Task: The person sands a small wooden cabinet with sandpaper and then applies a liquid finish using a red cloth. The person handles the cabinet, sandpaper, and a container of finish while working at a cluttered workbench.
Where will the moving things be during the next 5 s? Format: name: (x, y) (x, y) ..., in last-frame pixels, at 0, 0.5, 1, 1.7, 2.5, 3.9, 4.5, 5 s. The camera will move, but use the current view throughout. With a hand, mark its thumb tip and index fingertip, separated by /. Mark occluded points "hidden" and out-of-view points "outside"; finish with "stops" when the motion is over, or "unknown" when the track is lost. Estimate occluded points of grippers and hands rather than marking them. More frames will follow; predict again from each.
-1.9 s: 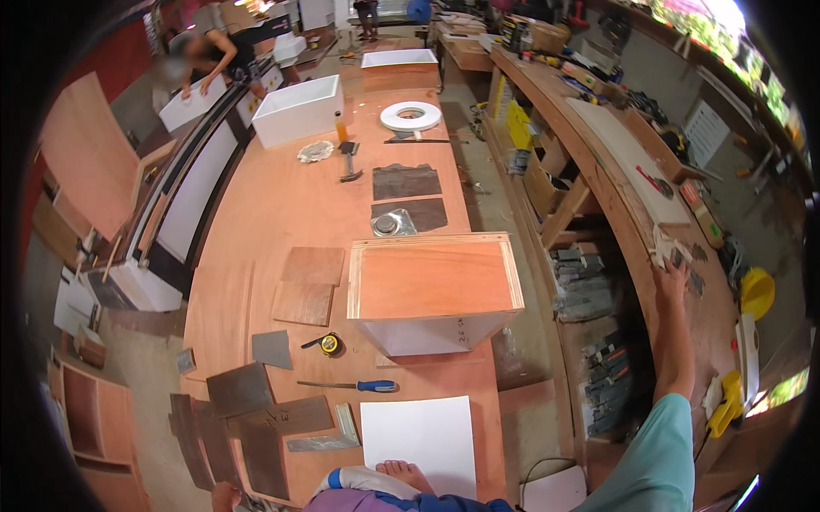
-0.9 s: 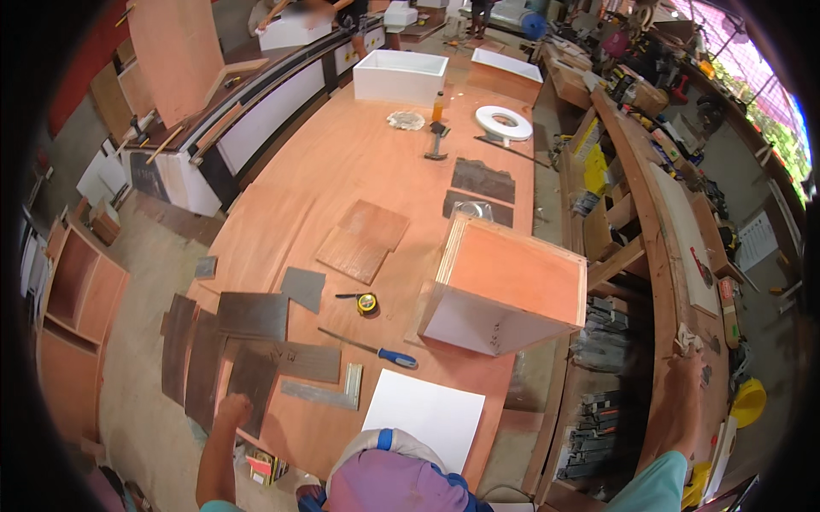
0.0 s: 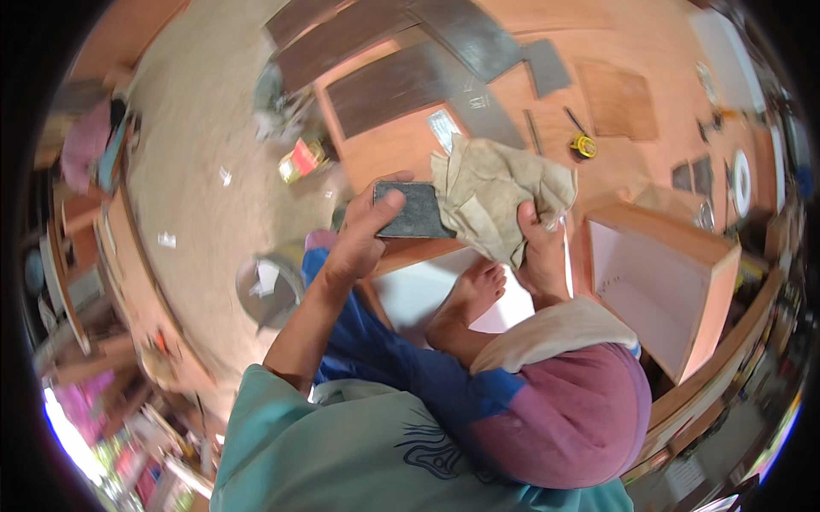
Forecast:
beige cloth rag: (500, 195) (392, 263) (526, 225) (579, 215) (559, 344) (517, 301) stops
dark sandpaper block: (413, 210) (283, 240) (297, 274) (316, 248) (404, 195) (517, 198) (517, 222) (451, 252)
left hand: (393, 191)/(409, 176) (259, 267)/(263, 258) (272, 296)/(276, 284) (283, 264)/(284, 257) (380, 193)/(373, 183) (363, 257)/(350, 248) (358, 255)/(359, 255) (346, 262)/(354, 262)
right hand: (525, 201)/(511, 180) (395, 306)/(383, 290) (532, 239)/(533, 231) (577, 219)/(580, 217) (556, 356)/(562, 347) (506, 203)/(501, 185) (520, 225)/(514, 207) (453, 249)/(449, 240)

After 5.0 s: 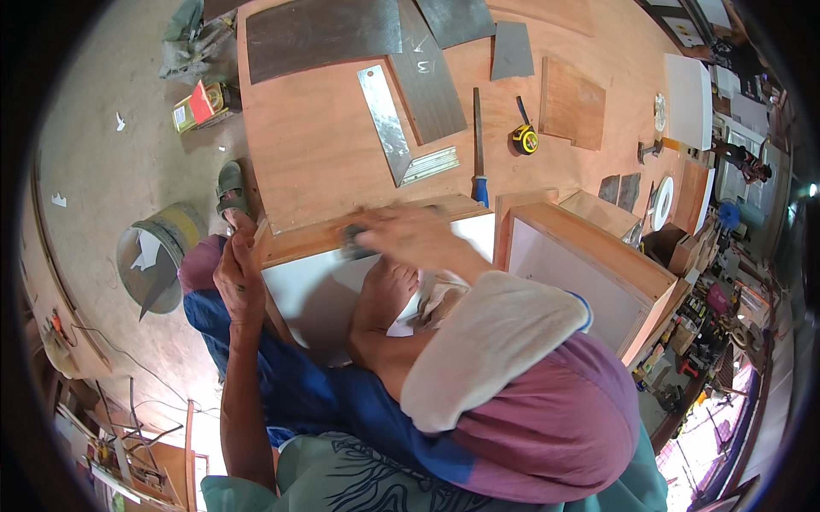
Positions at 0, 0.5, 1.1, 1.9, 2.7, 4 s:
dark sandpaper block: (363, 238) (292, 250) (280, 252) (373, 229) (289, 249) (389, 230)
left hand: (236, 238)/(245, 236) (235, 238)/(230, 224) (234, 246)/(234, 230) (228, 248)/(221, 232) (233, 241)/(223, 224) (213, 247)/(205, 228)
right hand: (366, 236)/(360, 222) (289, 247)/(299, 237) (284, 252)/(286, 238) (367, 241)/(353, 235) (292, 250)/(296, 243) (321, 251)/(314, 244)

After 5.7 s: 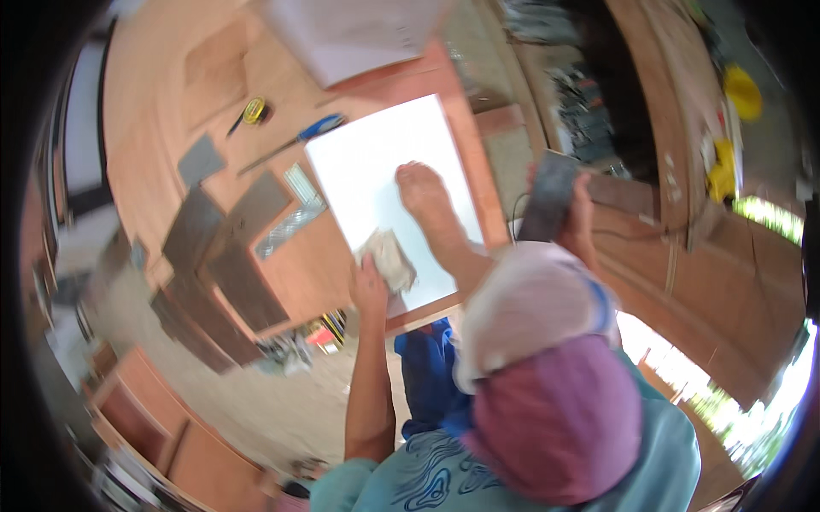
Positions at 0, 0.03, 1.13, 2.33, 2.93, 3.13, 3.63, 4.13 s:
beige cloth rag: (388, 261) (388, 261) (365, 138) (365, 156) (374, 125) (370, 126) (375, 132) (374, 152)
dark sandpaper block: (548, 198) (522, 196) (437, 175) (449, 214) (419, 133) (440, 173) (433, 147) (451, 210)
left hand: (362, 257)/(364, 264) (363, 264)/(364, 272) (292, 162)/(275, 175) (290, 152)/(274, 162) (290, 159)/(270, 170) (290, 161)/(270, 171) (296, 154)/(275, 159) (304, 144)/(284, 149)
right hand: (569, 165)/(531, 160) (554, 168)/(519, 166) (444, 177)/(436, 170) (452, 212)/(445, 203) (426, 137)/(420, 129) (438, 165)/(432, 156) (433, 137)/(424, 128) (456, 207)/(448, 205)

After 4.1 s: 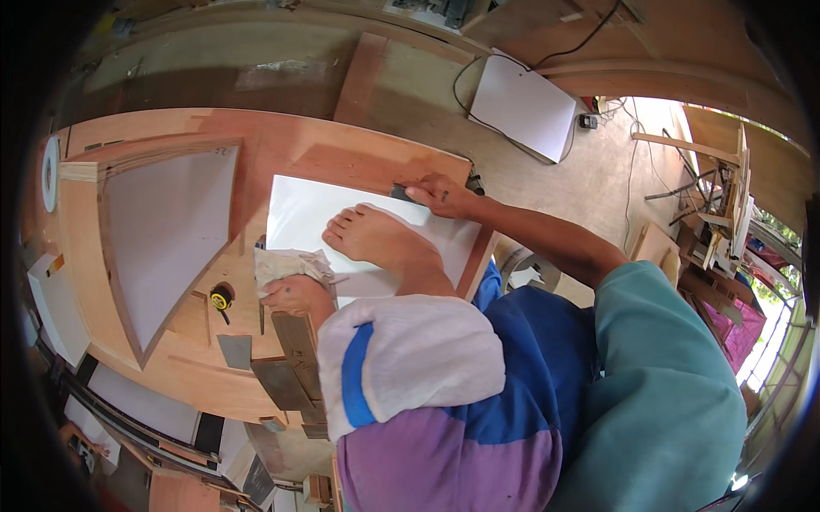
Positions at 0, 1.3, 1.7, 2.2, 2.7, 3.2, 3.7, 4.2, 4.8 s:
beige cloth rag: (292, 269) (329, 261) (330, 262) (330, 262) (327, 261) (327, 262) (317, 273) (311, 175) (288, 318)
dark sandpaper block: (406, 193) (281, 263) (280, 312) (291, 125) (277, 300) (282, 317) (344, 58) (464, 156) (495, 153)
left hand: (261, 276)/(256, 286) (318, 270)/(307, 283) (316, 273)/(308, 285) (318, 273)/(308, 286) (314, 271)/(304, 284) (315, 273)/(306, 286) (300, 291)/(292, 306) (286, 145)/(298, 170) (254, 330)/(267, 323)
right hand: (406, 190)/(401, 188) (274, 259)/(280, 257) (278, 301)/(279, 299) (288, 123)/(289, 117) (275, 294)/(279, 286) (278, 312)/(281, 302) (344, 62)/(346, 56) (358, 216)/(359, 208) (340, 223)/(347, 208)

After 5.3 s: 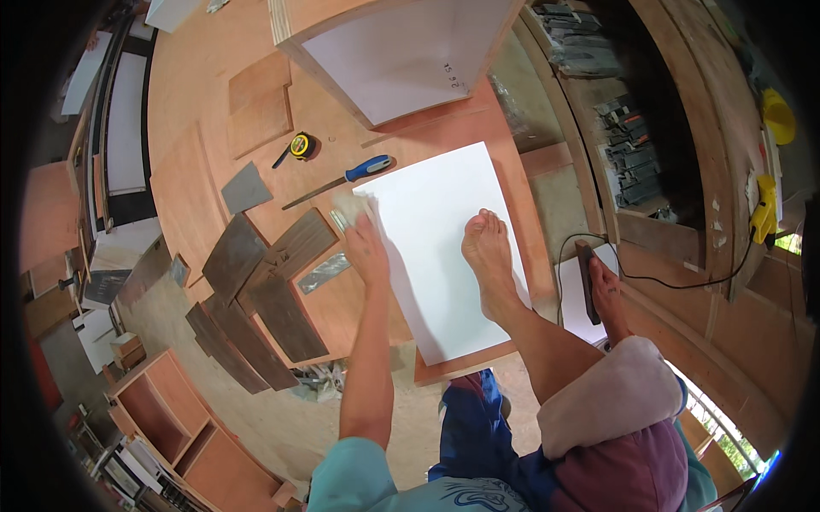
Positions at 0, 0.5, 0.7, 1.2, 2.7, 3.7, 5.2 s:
beige cloth rag: (352, 207) (440, 207) (487, 151) hidden (516, 231) (540, 239) (341, 239)
dark sandpaper block: (588, 282) (581, 284) (587, 288) (592, 291) (575, 191) (589, 208) (439, 256)
left hand: (364, 216)/(367, 224) (437, 222)/(433, 209) (493, 167)/(493, 156) (532, 311)/(534, 303) (465, 209)/(504, 193) (482, 220)/(503, 205) (311, 248)/(328, 213)
right hand: (474, 212)/(482, 214) (472, 219)/(477, 218) (470, 222)/(475, 219) (544, 235)/(528, 231) (572, 206)/(597, 160) (611, 205)/(611, 177) (468, 288)/(424, 251)

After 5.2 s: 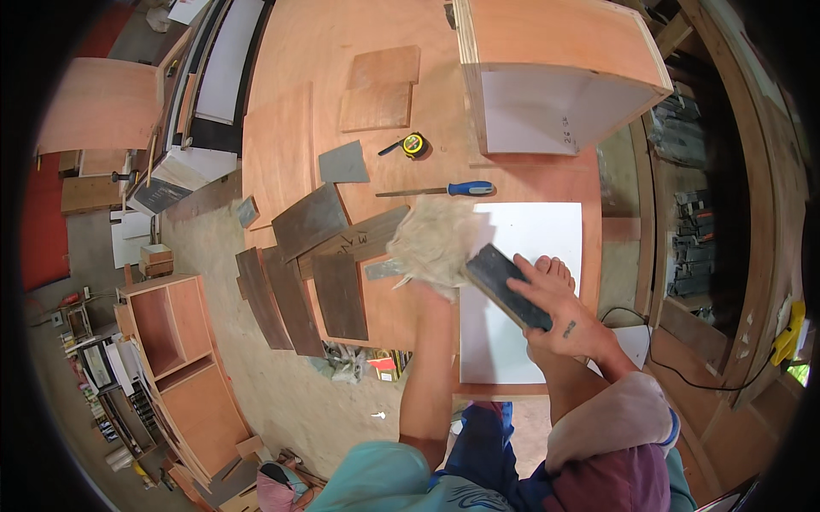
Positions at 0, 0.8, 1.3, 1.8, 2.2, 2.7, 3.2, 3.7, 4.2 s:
beige cloth rag: (433, 243) (357, 199) (370, 220) stops
dark sandpaper block: (509, 288) (403, 225) stops
wooden drawer with white panel: (519, 294) (519, 294) (519, 294) (519, 294) (519, 294) (519, 294) (519, 294) (510, 289) (507, 340)
left hand: (403, 241)/(428, 215) (366, 205)/(347, 189) (514, 300)/(526, 267) (517, 224)/(500, 195) (540, 282)/(538, 251) (528, 270)/(522, 241) (479, 303)/(449, 288) (473, 357)/(470, 352) (460, 400)/(452, 395)
right hand: (533, 325)/(510, 281) (569, 264)/(567, 259) (542, 264)/(543, 267) (611, 293)/(606, 289) (579, 327)/(594, 312) (578, 451)/(600, 438) (565, 431)/(565, 423) (565, 353)/(573, 350) (558, 387)/(564, 385)

